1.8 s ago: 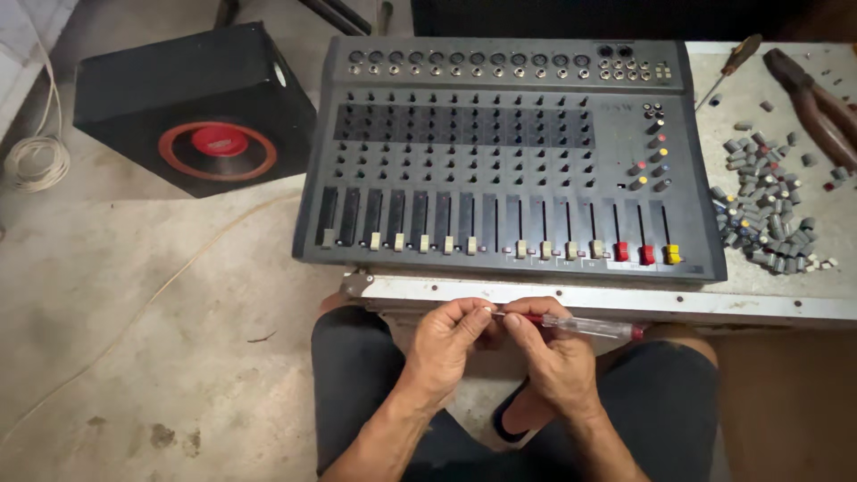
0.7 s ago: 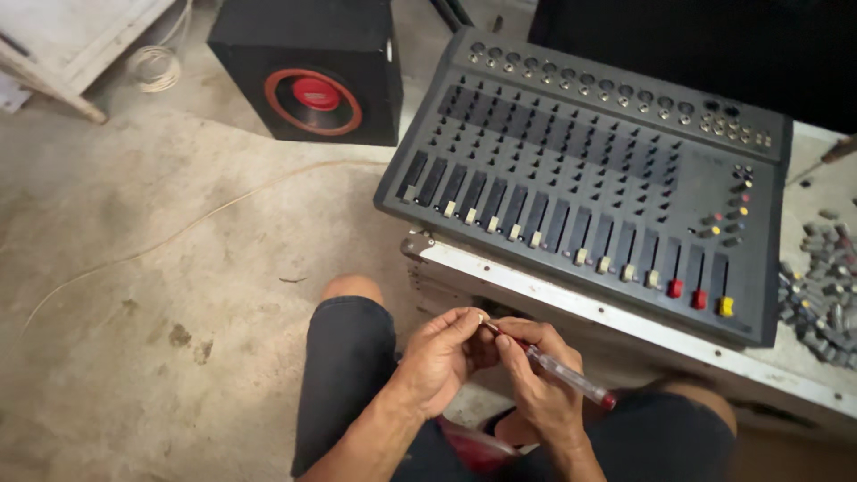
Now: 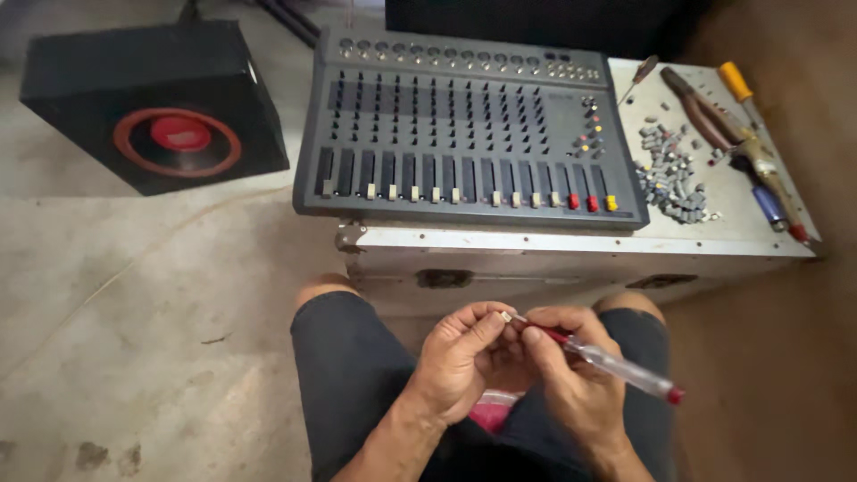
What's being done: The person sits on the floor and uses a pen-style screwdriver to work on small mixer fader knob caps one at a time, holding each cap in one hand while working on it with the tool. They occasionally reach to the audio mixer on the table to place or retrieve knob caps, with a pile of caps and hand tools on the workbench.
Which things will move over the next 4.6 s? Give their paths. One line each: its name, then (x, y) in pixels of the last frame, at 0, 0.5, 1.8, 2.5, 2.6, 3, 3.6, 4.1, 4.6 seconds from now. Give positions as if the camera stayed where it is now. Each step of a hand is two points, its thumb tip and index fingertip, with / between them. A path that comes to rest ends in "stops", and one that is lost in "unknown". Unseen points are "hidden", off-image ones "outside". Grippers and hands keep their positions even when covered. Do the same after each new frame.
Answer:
clear pen-style screwdriver with red ends: (603, 359) (631, 389) (621, 356) (599, 411) (591, 412) (586, 409) (609, 398) (603, 399) (599, 404)
small white mixer cap: (505, 316) (509, 327) (507, 338) (490, 327) (488, 327) (486, 331) (484, 324) (488, 325) (493, 329)
left hand: (492, 318)/(507, 314) (496, 333)/(511, 317) (505, 340)/(509, 332) (483, 325)/(499, 325) (483, 331)/(498, 329) (481, 332)/(495, 333) (471, 325)/(487, 310) (475, 330)/(486, 313) (481, 334)/(490, 317)
right hand: (533, 333)/(536, 317) (542, 352)/(545, 344) (541, 340)/(541, 338) (525, 365)/(530, 349) (517, 365)/(525, 351) (506, 364)/(514, 353) (539, 364)/(537, 347) (530, 362)/(531, 348) (525, 361)/(528, 349)

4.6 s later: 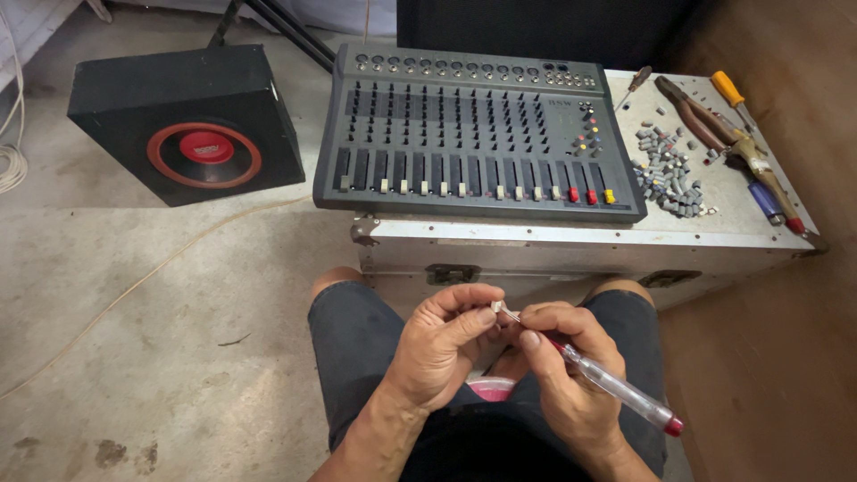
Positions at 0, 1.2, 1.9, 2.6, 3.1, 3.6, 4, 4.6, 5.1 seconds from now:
clear pen-style screwdriver with red ends: (599, 374) (570, 355) (564, 358) (561, 356) (567, 353) stops
small white mixer cap: (497, 307) (482, 296) (475, 294) (478, 293) (481, 293) (479, 295) (479, 294) (477, 291) (481, 296)
left hand: (485, 312)/(494, 295) (477, 298)/(489, 298) (462, 296)/(479, 286) (467, 298)/(479, 285) (471, 296)/(482, 283) (471, 299)/(479, 287) (469, 298)/(479, 285) (467, 296)/(478, 282) (475, 299)/(484, 286)
right hand: (528, 336)/(530, 324) (519, 330)/(518, 317) (517, 335)/(518, 317) (513, 333)/(515, 318) (519, 329)/(516, 313) (522, 328)/(517, 317) (516, 328)/(514, 316) stops

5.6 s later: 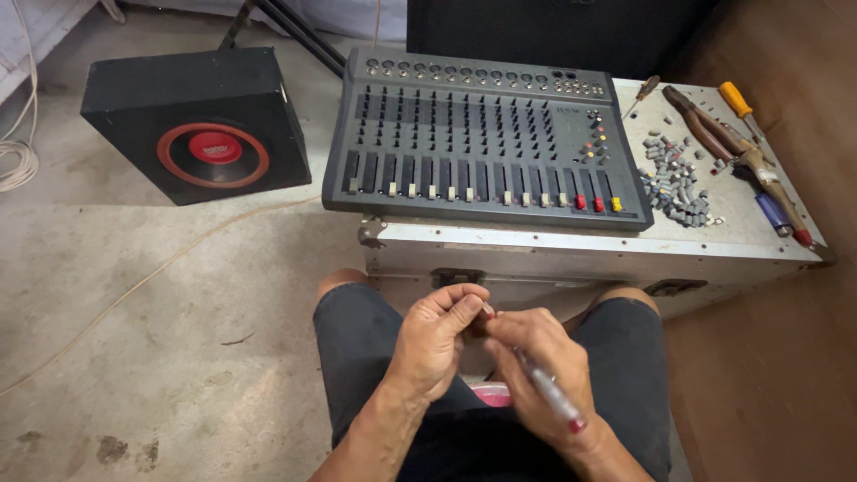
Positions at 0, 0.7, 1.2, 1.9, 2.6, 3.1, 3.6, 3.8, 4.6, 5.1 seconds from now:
clear pen-style screwdriver with red ends: (540, 378) (581, 335) (609, 318) (604, 324) (617, 330) (616, 321) (613, 317) (606, 320) (548, 276) (535, 272)
small white mixer cap: (482, 292) (475, 277) (496, 255) (527, 268) (547, 269) (545, 270) (534, 267) (535, 265) hidden hidden
left hand: (470, 299)/(483, 295) (464, 280)/(470, 267) (484, 254)/(496, 253) (518, 267)/(530, 264) (542, 272)/(544, 265) (543, 273)/(542, 262) (534, 271)/(536, 261) (534, 270)/(538, 262) (441, 199)/(449, 196) (450, 195)/(465, 177)
right hand: (490, 345)/(497, 328) (546, 314)/(548, 299) (563, 293)/(559, 279) (552, 298)/(558, 288) (577, 297)/(578, 285) (577, 292)/(575, 278) (572, 290)/(572, 278) (565, 295)/(566, 283) (506, 253)/(505, 247) (496, 252)/(492, 245)

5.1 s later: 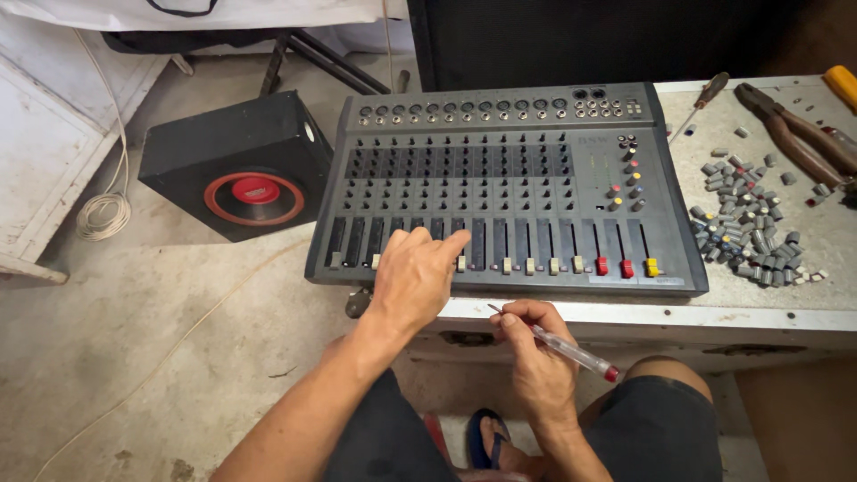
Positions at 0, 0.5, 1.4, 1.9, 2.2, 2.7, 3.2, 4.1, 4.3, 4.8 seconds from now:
clear pen-style screwdriver with red ends: (558, 344) (566, 347) (564, 350) (562, 349) (559, 347) (563, 350) (588, 349) (717, 385) (765, 396) outside
left hand: (451, 258)/(465, 236) (457, 253)/(455, 253) (441, 265)/(444, 265) (439, 280)/(449, 265) (441, 284)/(442, 279) (433, 282)/(446, 265) (443, 285)/(453, 271) (631, 352)/(644, 316) (679, 352)/(695, 317) (764, 328)/(786, 287)
right hand: (510, 319)/(507, 309) (518, 321)/(517, 312) (515, 322)/(513, 315) (513, 325)/(511, 316) (512, 326)/(508, 317) (516, 327)/(514, 318) (546, 318)/(540, 310) (680, 335)/(676, 325) (727, 341)/(726, 328) (845, 308)/(850, 304)

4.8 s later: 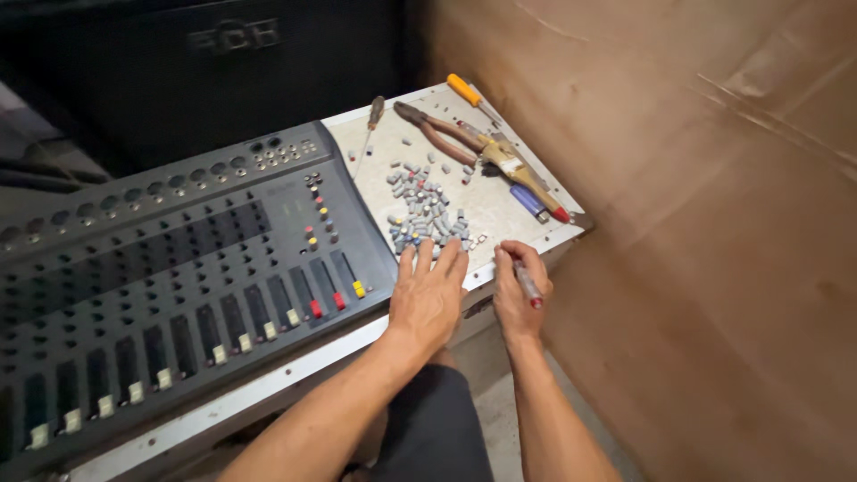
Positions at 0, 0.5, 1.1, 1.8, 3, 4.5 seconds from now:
clear pen-style screwdriver with red ends: (524, 278) (506, 259) (500, 264) (487, 352) (272, 457) outside
small white mixer cap: hidden hidden (475, 244) (453, 299) (178, 467) outside
left hand: (463, 291)/(462, 253) (472, 258)/(465, 223) (464, 253)/(460, 225) (449, 300)/(456, 302) (168, 473)/(183, 468) outside
right hand: (502, 251)/(505, 246) (483, 239)/(484, 229) (483, 244)/(479, 235) (461, 304)/(465, 295) (221, 464)/(216, 453) outside

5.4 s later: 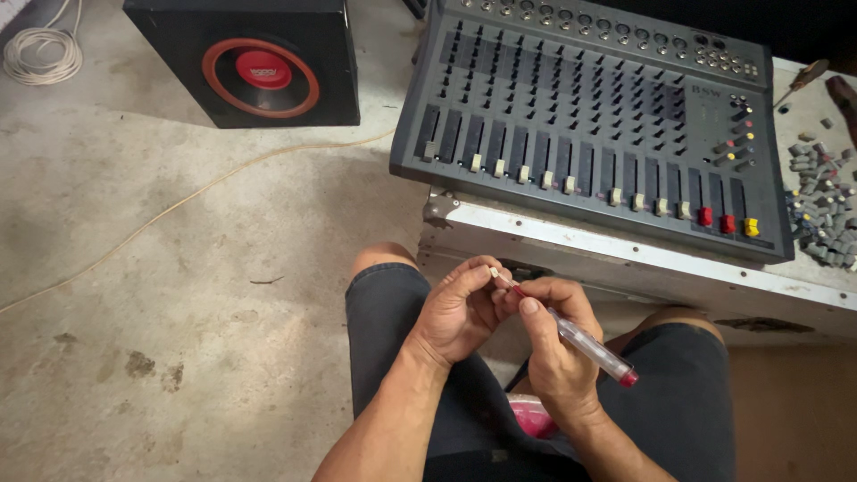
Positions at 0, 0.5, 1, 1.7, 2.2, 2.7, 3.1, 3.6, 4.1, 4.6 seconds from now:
small white mixer cap: (494, 272) (494, 273) (504, 272) (501, 270) (500, 271) (501, 271) (503, 272) (513, 277) (504, 270) (504, 273)
left hand: (487, 271)/(493, 271) (488, 272)/(496, 270) (495, 275)/(511, 276) (493, 267)/(507, 276) (492, 266)/(506, 278) (492, 268)/(506, 279) (495, 272)/(508, 272) (500, 275)/(512, 277) (493, 267)/(507, 279) (494, 269)/(506, 283)

